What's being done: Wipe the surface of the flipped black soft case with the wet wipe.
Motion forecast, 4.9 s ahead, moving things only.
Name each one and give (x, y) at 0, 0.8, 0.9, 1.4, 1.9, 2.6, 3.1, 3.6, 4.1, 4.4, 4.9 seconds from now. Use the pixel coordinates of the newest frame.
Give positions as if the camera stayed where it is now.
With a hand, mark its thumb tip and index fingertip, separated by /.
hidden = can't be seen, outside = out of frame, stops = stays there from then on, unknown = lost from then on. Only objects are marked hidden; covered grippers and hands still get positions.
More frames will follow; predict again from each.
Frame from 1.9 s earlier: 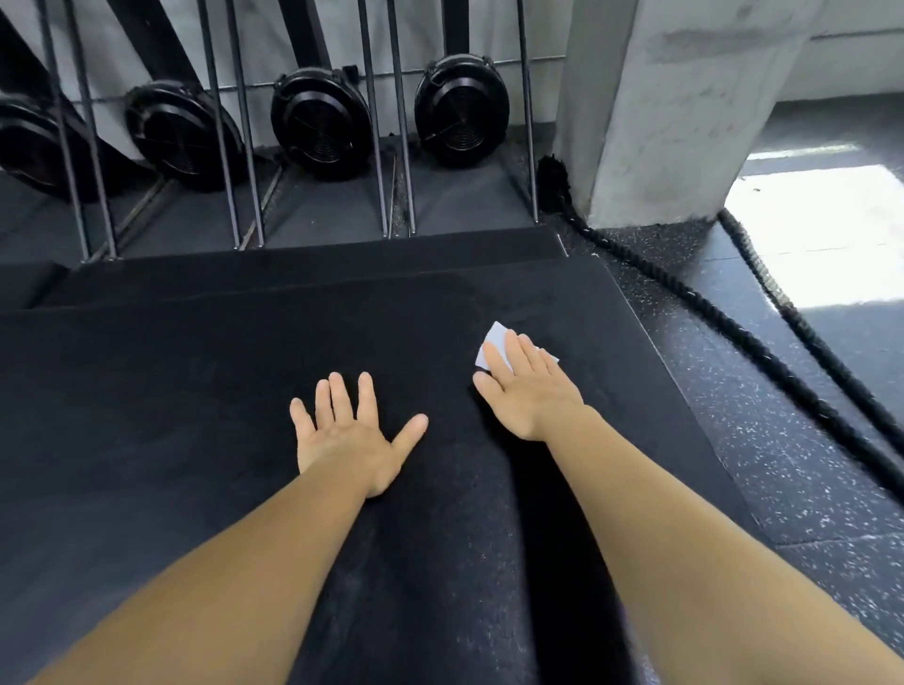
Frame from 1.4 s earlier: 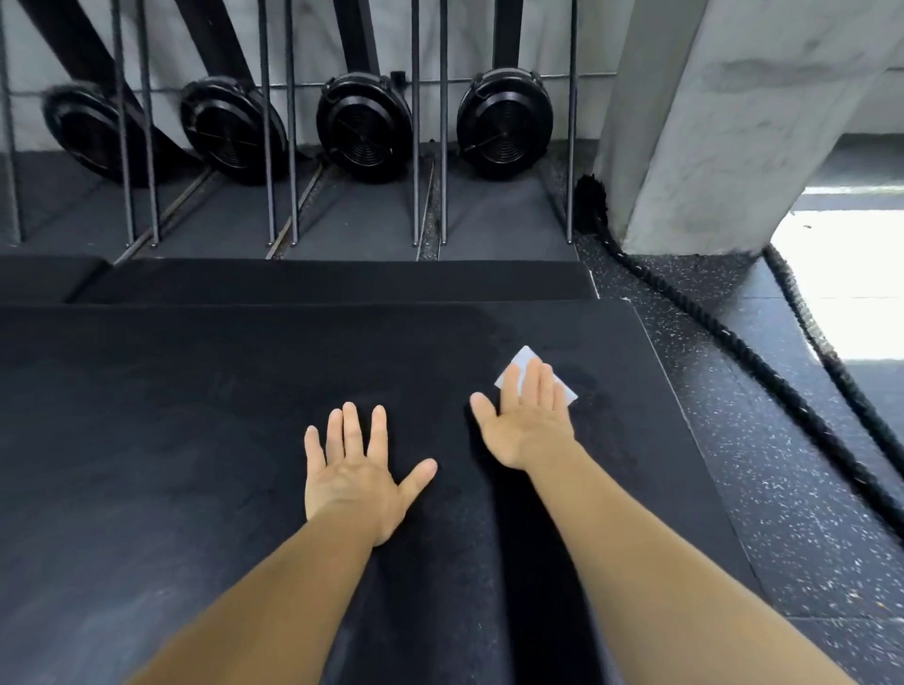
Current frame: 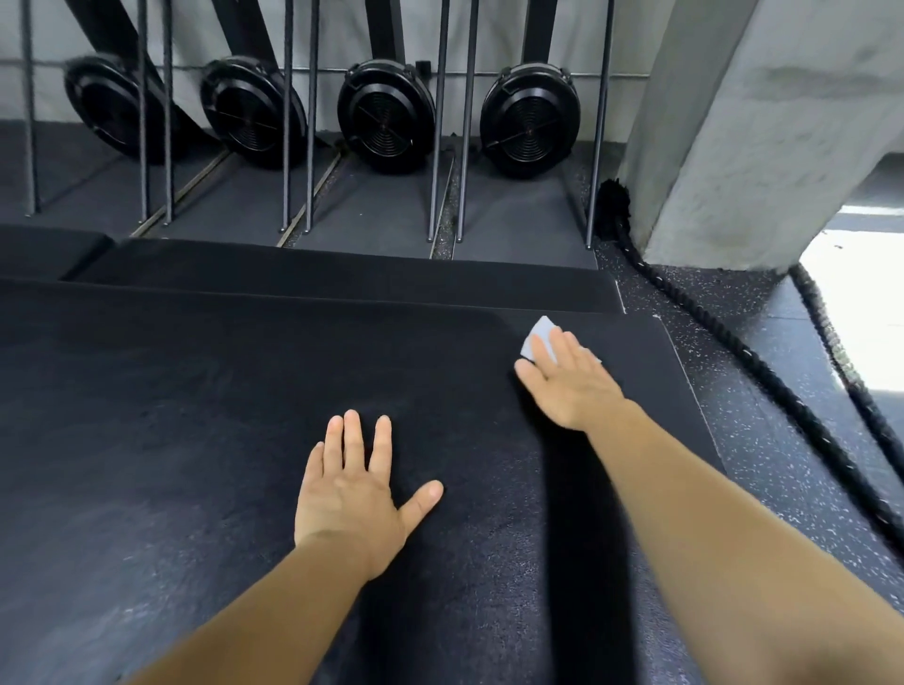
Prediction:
white wet wipe: (547, 342) (486, 357) (511, 352) (534, 339) (468, 323) (460, 312) (519, 314) (500, 328) (558, 319) (626, 320) (566, 336)
left hand: (435, 484)/(382, 410) (440, 466)/(380, 397) (452, 460)/(393, 385) (462, 476)/(402, 386) stops
right hand: (523, 362)/(532, 341) (465, 384)/(473, 349) (490, 378)/(500, 344) (477, 353)/(522, 329) (447, 343)/(458, 342) (414, 323)/(444, 309) (500, 331)/(508, 322) (453, 343)/(480, 337) (536, 341)/(547, 335) (598, 335)/(616, 331) (525, 351)/(542, 355)

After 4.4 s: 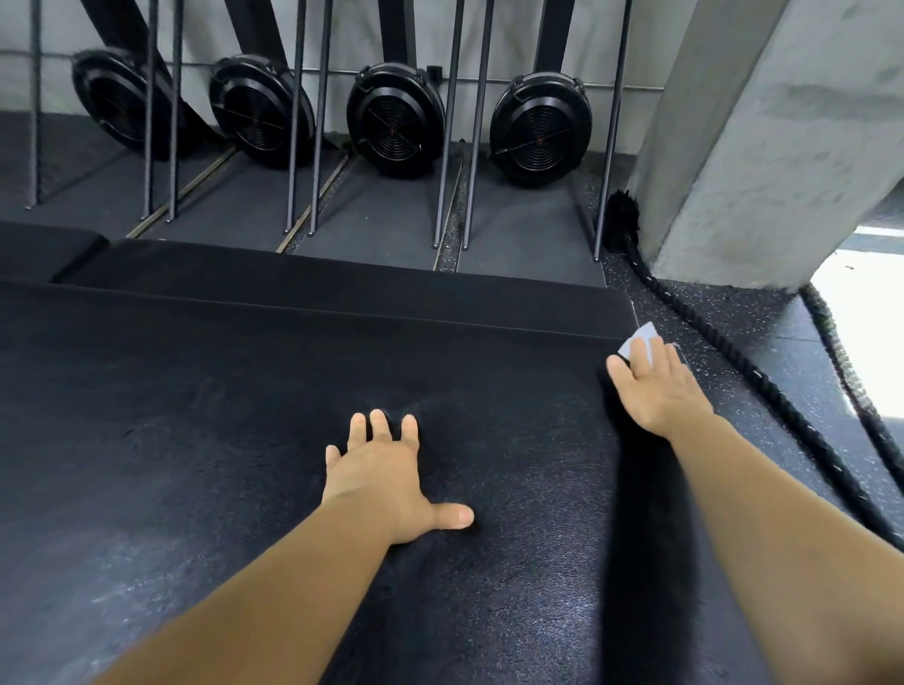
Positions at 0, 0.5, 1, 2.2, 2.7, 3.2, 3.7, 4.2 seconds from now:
white wet wipe: (646, 346) (583, 363) (612, 352) (685, 393) (584, 441) (698, 439) (620, 479) (707, 485)
left hand: (470, 515)/(406, 408) (470, 514)/(405, 408) (469, 513)/(407, 408) (469, 515)/(408, 408) (471, 503)/(405, 411) (518, 605)/(456, 476) (513, 627)/(455, 483) (510, 625)/(456, 486)
right hand: (615, 362)/(634, 357) (538, 378)/(556, 382) (593, 375)/(603, 363) (646, 414)/(679, 389) (526, 474)/(573, 432) (657, 466)/(689, 428) (568, 525)/(614, 468) (672, 529)/(696, 471)

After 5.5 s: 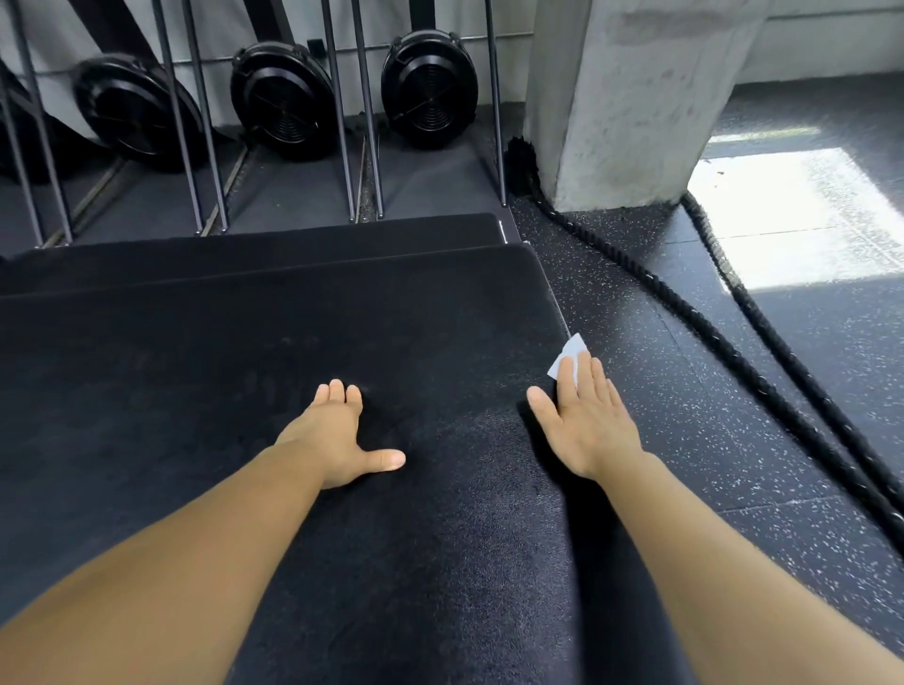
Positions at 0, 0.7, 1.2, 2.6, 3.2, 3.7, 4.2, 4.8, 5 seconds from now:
white wet wipe: (573, 360) (515, 392) (568, 383) (509, 457) (588, 453) (480, 519) (565, 505) (566, 528) (450, 578)
left hand: (402, 454)/(352, 378) (403, 455)/(352, 378) (401, 455)/(351, 378) (386, 458)/(356, 407) (404, 594)/(367, 479) stops
right hand: (533, 391)/(570, 356) (490, 433)/(514, 380) (531, 415)/(566, 375) (464, 503)/(500, 440) (562, 496)/(583, 439) (427, 578)/(470, 499) (547, 560)/(561, 487) (508, 573)/(557, 506) (391, 664)/(433, 557)

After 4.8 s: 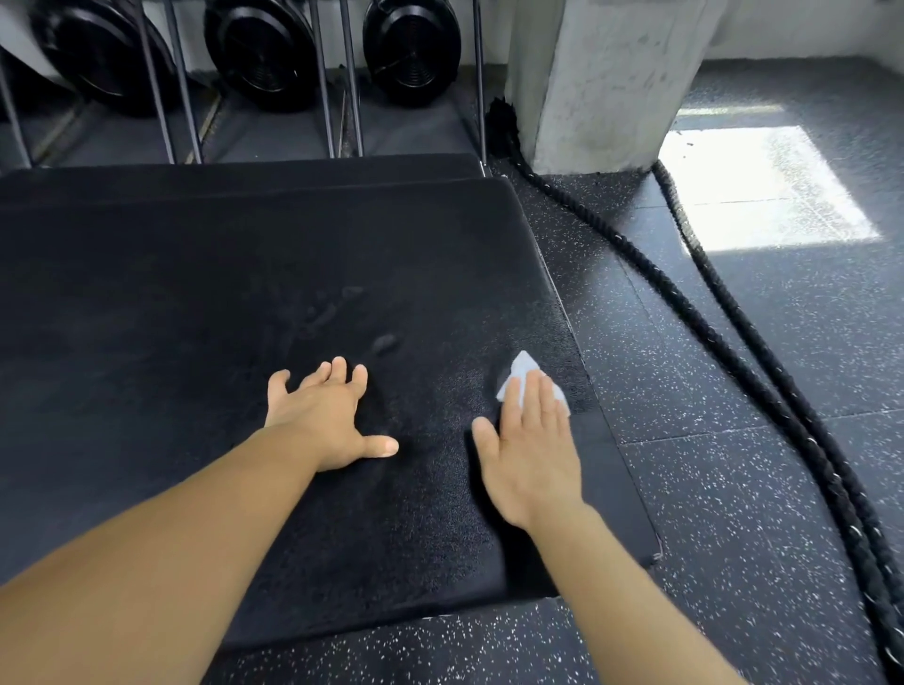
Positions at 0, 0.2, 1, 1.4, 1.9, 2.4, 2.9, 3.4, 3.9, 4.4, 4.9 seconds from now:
white wet wipe: (528, 383) (435, 414) (580, 396) (459, 432) (524, 419) (563, 425) (422, 467) (595, 437) (413, 505) (581, 470) (532, 518)
left hand: (396, 439)/(360, 359) (397, 439)/(360, 359) (394, 434)/(362, 360) (369, 552)/(338, 429) stops
right hand: (481, 414)/(522, 371) (390, 467)/(421, 404) (547, 431)/(575, 387) (413, 483)/(445, 419) (507, 467)/(521, 407) (515, 460)/(557, 411) (406, 523)/(414, 452) (572, 478)/(595, 426) (361, 570)/(399, 488) (559, 520)/(579, 454) (478, 571)/(529, 496)

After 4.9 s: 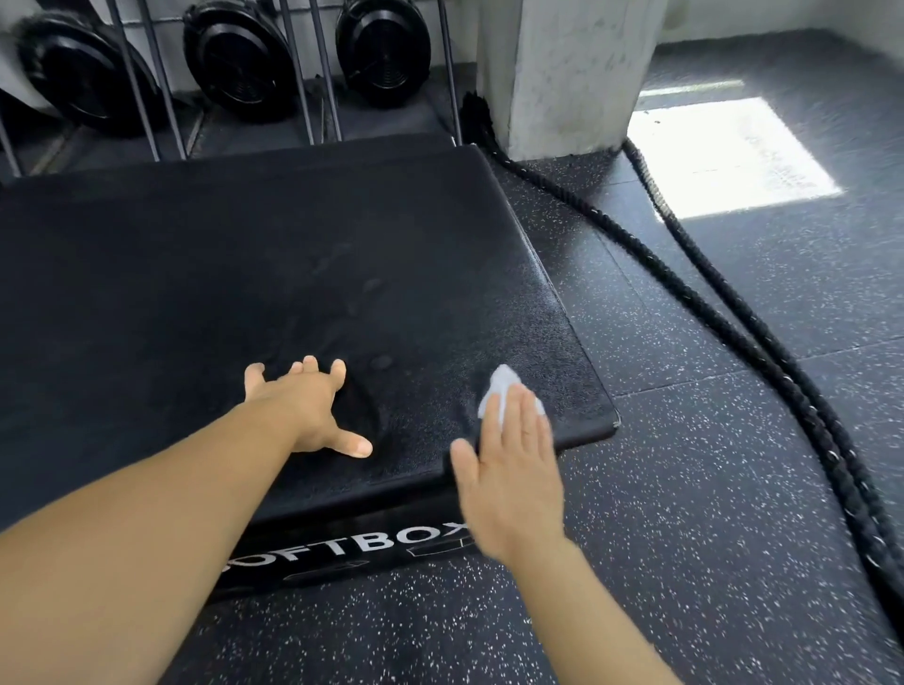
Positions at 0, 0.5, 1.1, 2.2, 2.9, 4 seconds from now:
white wet wipe: (507, 393) (521, 402) (502, 430) (519, 411) (572, 425) (288, 480)
left hand: (372, 447)/(340, 358) (373, 447)/(341, 358) (373, 446)/(340, 358) (372, 446)/(339, 358) (374, 447)/(341, 359) (101, 531)/(90, 495)
right hand: (464, 433)/(505, 382) (502, 453)/(525, 391) (454, 486)/(495, 420) (505, 426)/(507, 430) (564, 431)/(561, 424) (320, 513)/(287, 488)

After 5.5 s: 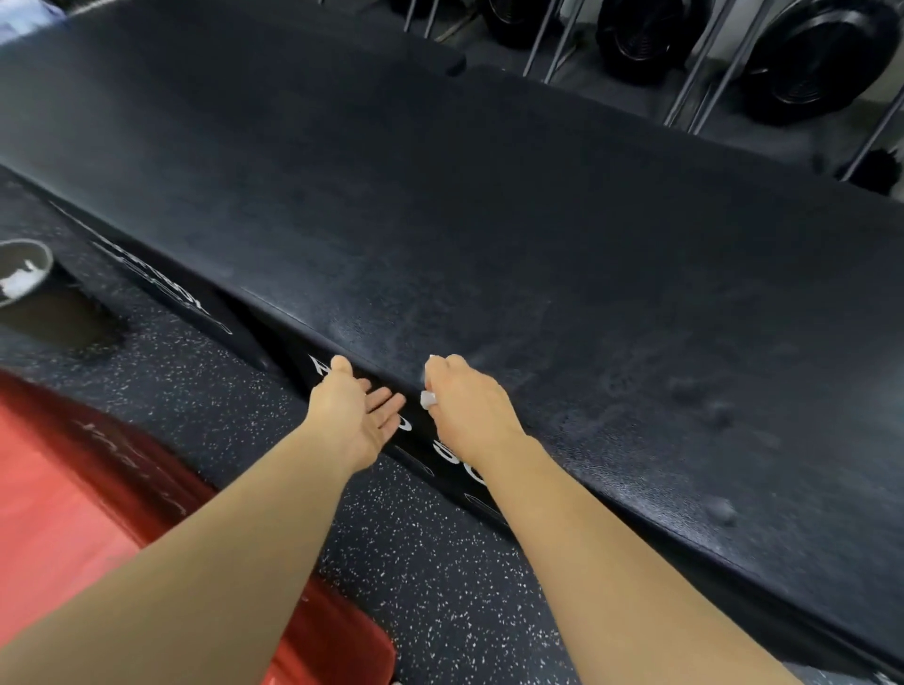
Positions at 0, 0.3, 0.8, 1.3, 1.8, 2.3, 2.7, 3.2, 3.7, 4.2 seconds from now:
white wet wipe: (429, 391) (495, 431) (433, 398) (324, 344) (391, 375) (313, 340) (234, 299) (279, 316) (221, 297) (187, 280)
left hand: (345, 359)/(371, 382) (330, 360)/(375, 379) (280, 357)/(341, 373) (236, 347)/(310, 362) (210, 338)/(293, 349) (180, 336)/(262, 342) (163, 314)/(243, 321) (154, 309)/(236, 313) (103, 304)/(191, 303) (85, 290)/(175, 289)
right hand: (435, 391)/(433, 380) (503, 431)/(502, 433) (444, 398)/(440, 403) (335, 338)/(327, 338) (404, 374)/(399, 378) (321, 335)/(317, 334) (238, 290)/(233, 283) (285, 322)/(279, 315) (227, 291)/(223, 304) (202, 278)/(196, 288)

